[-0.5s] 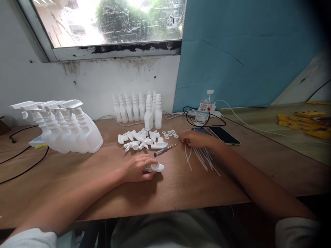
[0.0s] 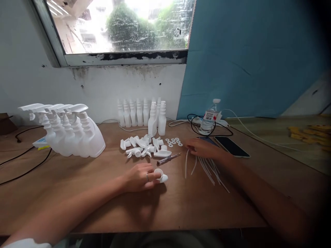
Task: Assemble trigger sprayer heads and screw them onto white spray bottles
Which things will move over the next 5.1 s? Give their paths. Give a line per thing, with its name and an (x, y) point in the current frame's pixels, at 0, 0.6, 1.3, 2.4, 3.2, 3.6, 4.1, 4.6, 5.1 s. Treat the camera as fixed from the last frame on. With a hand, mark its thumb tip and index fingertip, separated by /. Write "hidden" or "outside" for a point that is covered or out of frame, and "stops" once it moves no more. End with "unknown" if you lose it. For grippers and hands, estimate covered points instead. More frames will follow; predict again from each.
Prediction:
white trigger sprayer head: (160, 177) (159, 179) (159, 179) (159, 179) (159, 177) (156, 175) (207, 129) (255, 65) (238, 71)
thin white dip tube: (186, 162) (184, 140) (179, 155) (185, 160) (168, 145) (154, 141) (175, 114) (184, 105) (185, 105)
white plastic spray bottle: (153, 122) (153, 122) (153, 122) (153, 122) (153, 122) (153, 122) (153, 122) (141, 107) (148, 105)
left hand: (158, 182)/(159, 179) (157, 185)/(157, 172) (158, 186)/(162, 171) (158, 186)/(164, 171) (159, 183)/(162, 172) (160, 172)/(155, 161) (156, 121)/(147, 116) (138, 114)/(136, 106) (141, 114)/(141, 103)
right hand: (194, 150)/(191, 151) (174, 157)/(173, 157) (173, 162)/(168, 166) (174, 166)/(168, 170) (157, 171)/(163, 174) (168, 167)/(159, 163) (194, 134)/(197, 121) (242, 79)/(229, 79) (228, 84)/(219, 84)

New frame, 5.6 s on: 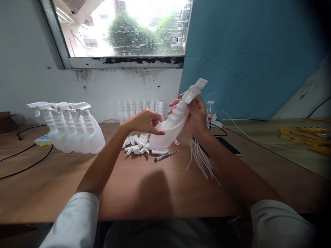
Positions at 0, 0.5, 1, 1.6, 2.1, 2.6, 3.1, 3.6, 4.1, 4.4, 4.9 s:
white trigger sprayer head: (194, 90) (164, 116) (164, 120) (155, 114) (156, 115) (158, 117) (158, 117) stops
white plastic spray bottle: (169, 128) (153, 155) (155, 155) (155, 155) (155, 156) (156, 156) (156, 157) (156, 157) (158, 158) (160, 159) (157, 158)
left hand: (163, 135)/(162, 127) (161, 120)/(158, 107) (167, 120)/(164, 116) (154, 114)/(162, 110) (155, 116)/(156, 115) (156, 117)/(156, 117) (156, 118)/(155, 118) (156, 118)/(155, 118) (156, 115)/(163, 112) (141, 99)/(146, 98) (153, 114)/(156, 111)
right hand: (188, 96)/(183, 98) (154, 126)/(152, 131) (151, 128)/(153, 127) (162, 123)/(154, 129) (159, 128)/(153, 126) (156, 127)/(153, 124) (154, 129)/(154, 124) (153, 130)/(155, 128) (158, 138)/(153, 136) (164, 141)/(150, 133) (153, 137)/(152, 133)

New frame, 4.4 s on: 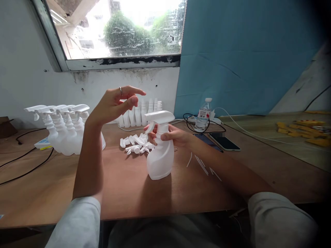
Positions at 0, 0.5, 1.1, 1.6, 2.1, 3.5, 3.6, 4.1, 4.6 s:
white trigger sprayer head: (161, 117) (159, 116) (161, 118) (161, 117) (162, 117) (91, 109) stops
white plastic spray bottle: (160, 156) (157, 156) (159, 158) (159, 158) (160, 158) (102, 136) stops
left hand: (140, 98)/(144, 97) (152, 113)/(155, 110) (155, 119)/(151, 121) (154, 118)/(150, 119) (154, 117)/(151, 120) (91, 111)/(88, 111) (92, 111)/(88, 111) (88, 99)/(84, 96) (141, 156)/(145, 146)
right hand: (163, 139)/(149, 132) (153, 136)/(151, 132) (159, 147)/(148, 136) (158, 147)/(149, 135) (161, 148)/(148, 134) (196, 98)/(190, 99) (195, 99)/(190, 100) (192, 102)/(185, 106) (173, 143)/(167, 143)

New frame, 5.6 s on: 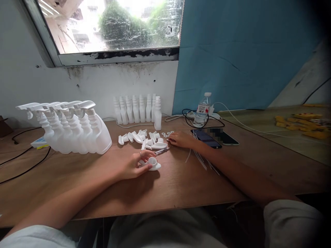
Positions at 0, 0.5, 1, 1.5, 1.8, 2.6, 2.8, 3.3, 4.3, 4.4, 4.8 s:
small white gasket ring: hidden hidden (168, 140) (155, 156) (153, 161) hidden hidden hidden hidden hidden hidden
thin white dip tube: hidden hidden hidden hidden hidden hidden hidden (189, 151) (177, 146) (177, 145) (179, 120)
left hand: (153, 167)/(156, 159) (153, 173)/(158, 159) (154, 173)/(156, 157) (154, 172)/(155, 157) (155, 173)/(155, 158) (155, 173)/(155, 170) (155, 173)/(156, 168) (153, 173)/(157, 163) (154, 173)/(156, 160) (154, 173)/(156, 158) (157, 174)/(156, 161)
right hand: (170, 141)/(171, 142) (171, 135)/(169, 137) (169, 140)/(169, 141) (159, 153)/(156, 154) (161, 164)/(154, 164) (160, 167)/(156, 168) (159, 166)/(155, 167) (178, 139)/(174, 140) (192, 143)/(187, 144) (192, 141)/(188, 142) (174, 129)/(177, 127)

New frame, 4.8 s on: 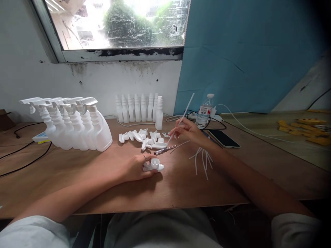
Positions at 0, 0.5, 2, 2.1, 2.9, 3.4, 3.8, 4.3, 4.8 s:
white trigger sprayer head: (155, 165) (155, 165) hidden (155, 166) (195, 120) (207, 124) (265, 84) (176, 95) (165, 106)
thin white dip tube: (182, 120) (175, 126) (157, 144) (155, 135) (193, 100) (176, 111) (187, 112) hidden hidden
white plastic spray bottle: (159, 115) (159, 115) (159, 115) (159, 115) (159, 115) (155, 110) (152, 115) (168, 144) (159, 145)
right hand: (176, 128)/(178, 127) (167, 141)/(168, 140) (154, 162)/(158, 167) (155, 158)/(156, 161) (194, 121)/(194, 112) (192, 130)/(198, 117) (236, 104)/(234, 98) (176, 111)/(169, 110) (165, 117)/(158, 117)

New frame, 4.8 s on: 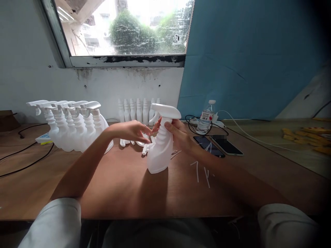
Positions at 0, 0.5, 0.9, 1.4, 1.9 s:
white trigger sprayer head: (166, 112) (156, 112) (156, 113) (158, 113) (159, 115)
white plastic spray bottle: (160, 150) (153, 151) (153, 151) (155, 153) (156, 155)
left hand: (150, 141)/(153, 136) (149, 112)/(151, 107) (148, 112)/(152, 108) (151, 113)/(155, 109) (151, 114)/(155, 110)
right hand: (166, 122)/(159, 122) (158, 123)/(152, 124) (156, 124)/(152, 119) (154, 124)/(153, 119) (153, 125)/(154, 121)

